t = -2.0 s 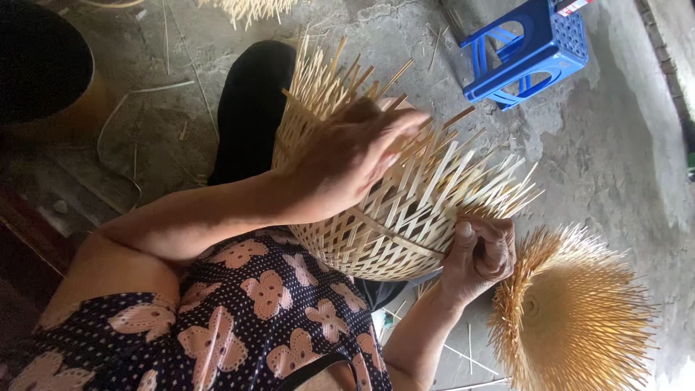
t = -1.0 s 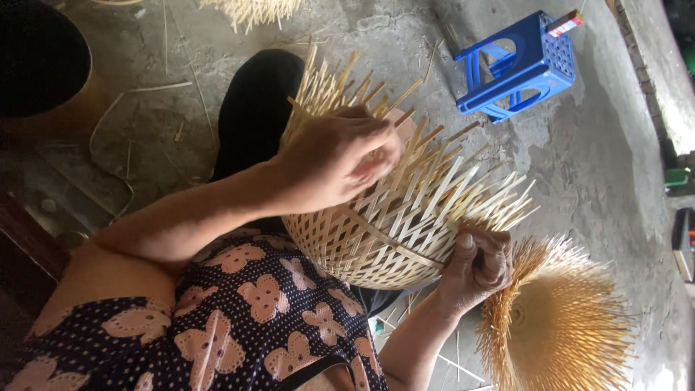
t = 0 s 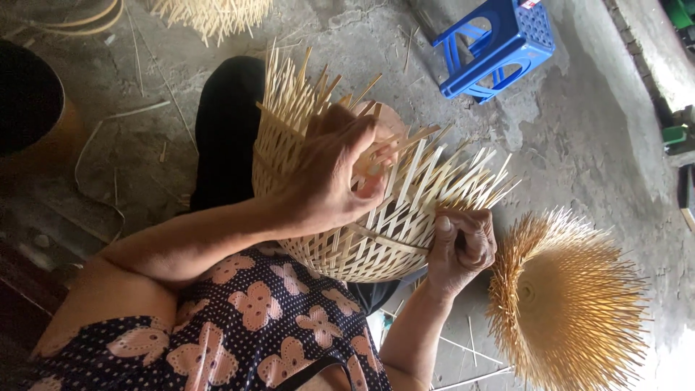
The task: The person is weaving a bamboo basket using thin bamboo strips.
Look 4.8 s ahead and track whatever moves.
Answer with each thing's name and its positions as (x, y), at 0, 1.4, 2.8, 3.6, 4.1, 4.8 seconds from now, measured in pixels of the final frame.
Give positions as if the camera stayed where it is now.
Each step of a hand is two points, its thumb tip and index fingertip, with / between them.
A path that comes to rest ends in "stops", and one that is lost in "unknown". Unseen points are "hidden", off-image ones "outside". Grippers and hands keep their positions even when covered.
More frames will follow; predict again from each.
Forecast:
open-weave bamboo basket: (362, 179) (364, 178) (375, 177) (380, 180) (373, 176) (375, 176)
long thin bamboo strip: hidden hidden (489, 234) (513, 254) (536, 287) (542, 303)
left hand: (385, 174)/(385, 147) (418, 177)/(421, 145) (417, 215)/(439, 194) (420, 217)/(430, 203) (417, 213)/(423, 199) (418, 211)/(424, 200)
right hand: (439, 213)/(442, 213) (431, 204)/(439, 206) (465, 247)/(458, 250) (461, 214)/(479, 208) (441, 205)/(465, 190) (426, 198)/(452, 186)

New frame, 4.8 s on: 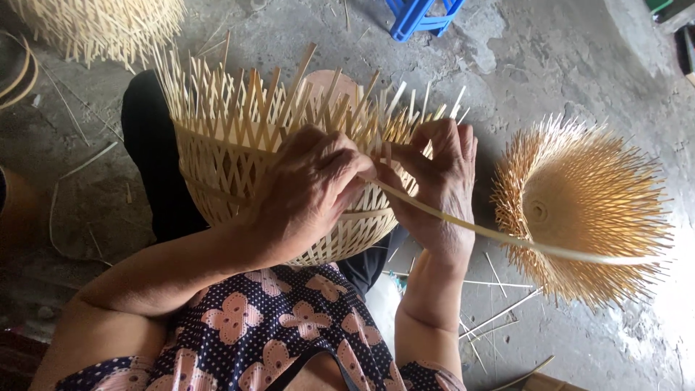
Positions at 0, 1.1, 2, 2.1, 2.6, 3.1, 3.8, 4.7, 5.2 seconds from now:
open-weave bamboo basket: (304, 163) (296, 159) (307, 163) (309, 164) (309, 163) (310, 163) (295, 177) (305, 168) (307, 169)
long thin bamboo strip: (505, 239) (500, 193) (450, 163) (462, 163) (453, 162) (452, 153) hidden (456, 196) (483, 206)
left hand: (363, 183)/(359, 172) (372, 172)/(360, 156) (379, 149)/(362, 148) (369, 145)/(353, 143) (381, 149)/(359, 146) (387, 150)/(376, 140) (119, 108)/(121, 95) (359, 178)/(369, 156) (371, 187)/(365, 173)
right hand: (365, 167)/(385, 147) (431, 165)/(435, 156) (397, 161)/(407, 164) (396, 163)/(408, 164) (396, 162)/(405, 163) (395, 170)/(404, 169) (379, 188)/(386, 196) (421, 200)/(420, 196) (398, 160)/(406, 153)

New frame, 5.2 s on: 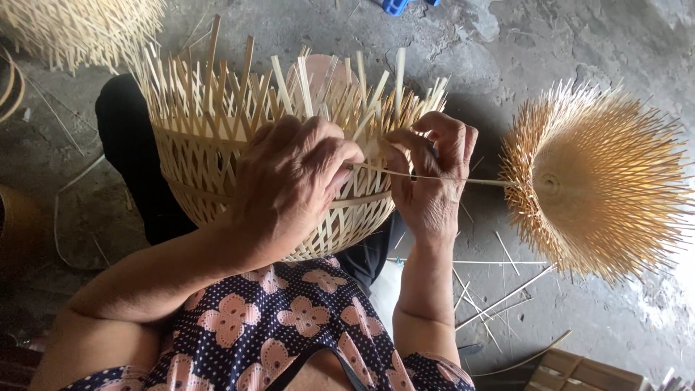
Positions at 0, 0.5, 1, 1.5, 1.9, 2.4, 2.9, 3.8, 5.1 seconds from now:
long thin bamboo strip: (472, 181) (509, 206) (503, 213) (494, 233) (487, 249) (475, 268) (448, 147) (397, 142) (446, 155)
left hand: (357, 170)/(347, 155) (353, 165)/(347, 156) (354, 168)/(345, 160) (355, 167)/(345, 161) (353, 168)/(345, 159) (355, 168)/(342, 160) (341, 147)/(340, 144) (367, 134)/(352, 135) (372, 119)/(357, 114)
right hand: (384, 140)/(392, 132) (368, 157)/(377, 134) (377, 160)/(395, 118) (371, 164)/(381, 131) (351, 154)/(367, 129) (359, 153)/(364, 144) (349, 164)/(364, 149) (382, 147)/(393, 143) (362, 181)/(375, 172)

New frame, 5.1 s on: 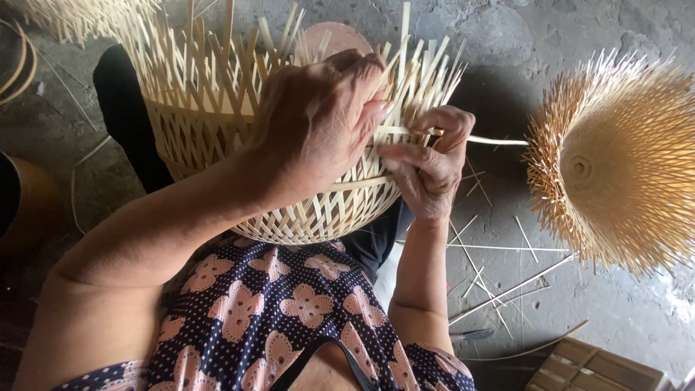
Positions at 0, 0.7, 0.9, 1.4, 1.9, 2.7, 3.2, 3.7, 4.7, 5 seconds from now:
open-weave bamboo basket: (293, 130) (297, 132) (299, 134) (299, 132) (295, 155) (297, 160) (276, 157) (277, 149) (284, 150) (283, 151)
long thin bamboo strip: (467, 138) (494, 149) (510, 133) (457, 118) hidden hidden (443, 139) hidden hidden hidden
left hand: (383, 95)/(366, 90) (392, 109)/(379, 103) (394, 109)/(383, 109) (396, 88)/(384, 79) (109, 98)/(86, 76) (139, 100)/(176, 88) (300, 205)/(263, 153) (304, 184)/(263, 159) (316, 172)/(280, 134) (334, 208)/(289, 149)
right hand: (371, 164)/(385, 155) (409, 129)/(418, 128) (406, 146)/(420, 115) (403, 134)/(411, 144) (366, 191)/(370, 196) (401, 191)/(405, 187) (385, 173)/(391, 171) (382, 163)/(386, 165) (366, 169)/(380, 164) (367, 172)/(383, 169)

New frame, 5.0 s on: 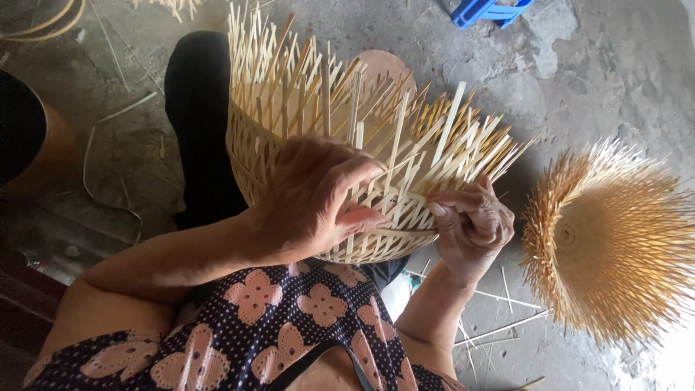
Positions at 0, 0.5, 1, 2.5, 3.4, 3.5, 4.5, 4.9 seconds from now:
long thin bamboo strip: hidden hidden hidden hidden hidden hidden (494, 209) (529, 230)
left hand: (385, 225)/(373, 166) (301, 118)/(298, 114) (340, 138)/(332, 117) (360, 168)/(350, 153) (390, 175)/(369, 166) (391, 179)/(377, 171) (401, 199)/(411, 175) (403, 196)/(403, 181)
right hand: (422, 199)/(437, 199) (427, 190)/(437, 195) (435, 192)/(444, 197) (428, 192)/(438, 196) (423, 190)/(434, 193) (423, 189)/(434, 192) (435, 214)/(449, 213) (454, 207)/(465, 202)

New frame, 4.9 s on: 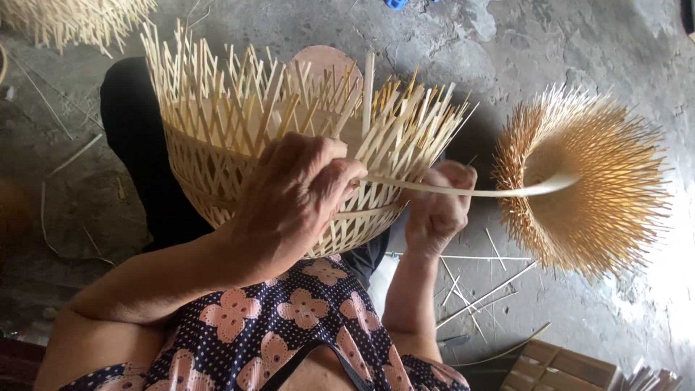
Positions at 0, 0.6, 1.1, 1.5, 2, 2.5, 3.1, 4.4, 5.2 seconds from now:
long thin bamboo strip: (478, 192) (509, 220) (519, 240) (514, 260) (521, 259) (479, 218) (487, 224) (469, 237) (454, 145)
left hand: (357, 185)/(351, 170) (354, 188)/(346, 173) (353, 183)/(349, 174) (353, 184)/(350, 176) (355, 185)/(348, 173) (362, 199)/(351, 181) (363, 202)/(350, 176) (352, 181)/(342, 163) (361, 174)/(348, 169)
right hand: (412, 185)/(420, 178) (400, 178)/(414, 168) (373, 175)/(384, 157) (370, 161)/(388, 155) (374, 160)/(387, 157) (374, 164)/(392, 103) (350, 177)/(357, 163) (379, 178)/(402, 181) (410, 153)/(417, 155)

